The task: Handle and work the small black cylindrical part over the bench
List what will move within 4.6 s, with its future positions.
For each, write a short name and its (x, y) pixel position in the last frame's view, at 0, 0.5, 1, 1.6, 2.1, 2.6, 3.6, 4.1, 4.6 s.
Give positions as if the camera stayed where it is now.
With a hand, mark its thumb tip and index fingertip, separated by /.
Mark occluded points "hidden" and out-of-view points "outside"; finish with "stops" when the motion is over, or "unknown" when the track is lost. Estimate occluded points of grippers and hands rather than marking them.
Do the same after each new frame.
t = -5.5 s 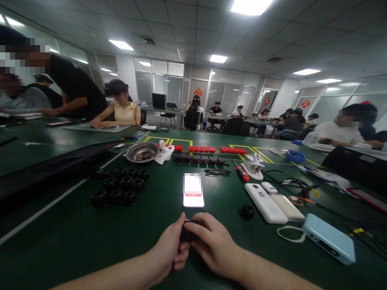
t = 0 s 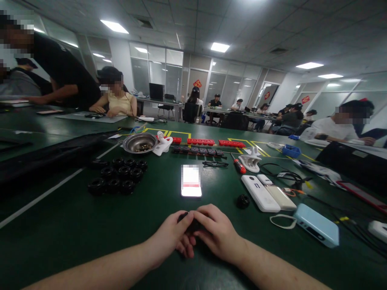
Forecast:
left hand: (195, 210)/(195, 222) (198, 227)/(192, 216) (197, 219)/(194, 216) (196, 217)/(195, 215) (196, 218)/(194, 211) (196, 220)/(193, 212) (197, 217)/(192, 211) (198, 223)/(194, 214) (198, 221)/(194, 214)
right hand: (197, 231)/(189, 215) (197, 229)/(196, 218) (197, 228)/(195, 212) (197, 227)/(195, 213) (198, 221)/(198, 221) (199, 217)/(200, 222) (197, 222)/(200, 223) (198, 217)/(202, 227) (198, 217)/(201, 223)

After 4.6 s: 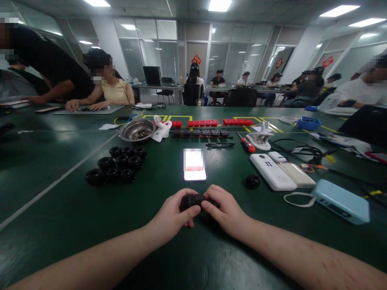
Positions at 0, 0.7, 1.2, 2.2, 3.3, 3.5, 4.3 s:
left hand: (201, 205)/(198, 198) (196, 198)/(196, 201) (200, 203)/(199, 202) (198, 200)/(198, 199) (198, 201)/(196, 202) (199, 203)/(198, 202) (197, 198)/(195, 201)
right hand: (201, 201)/(205, 207) (200, 212)/(199, 201) (201, 203)/(207, 210) (200, 208)/(202, 207) (200, 211)/(198, 197) (201, 211)/(201, 201) (201, 213)/(200, 198)

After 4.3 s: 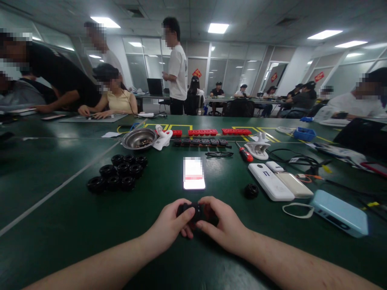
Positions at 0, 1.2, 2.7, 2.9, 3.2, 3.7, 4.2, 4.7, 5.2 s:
left hand: (196, 207)/(194, 211) (198, 211)/(196, 211) (200, 216)/(197, 209) (198, 210)/(196, 208) stops
right hand: (200, 223)/(199, 208) (200, 213)/(207, 225) (200, 216)/(208, 222) (197, 223)/(203, 216) (201, 213)/(206, 224) (200, 213)/(205, 221) (200, 215)/(205, 220) stops

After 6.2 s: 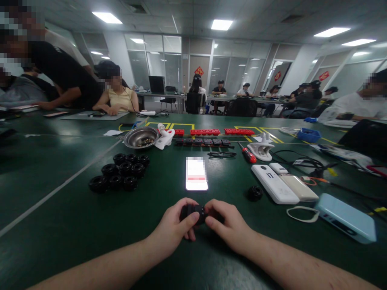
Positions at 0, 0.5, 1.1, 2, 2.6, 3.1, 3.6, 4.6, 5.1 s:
right hand: (204, 219)/(206, 219) (203, 219)/(204, 222) (204, 222)/(201, 215) (205, 218)/(202, 213) (203, 222)/(200, 210) (205, 221)/(200, 208) (205, 219)/(199, 209) (204, 220)/(201, 212) (204, 220)/(201, 214)

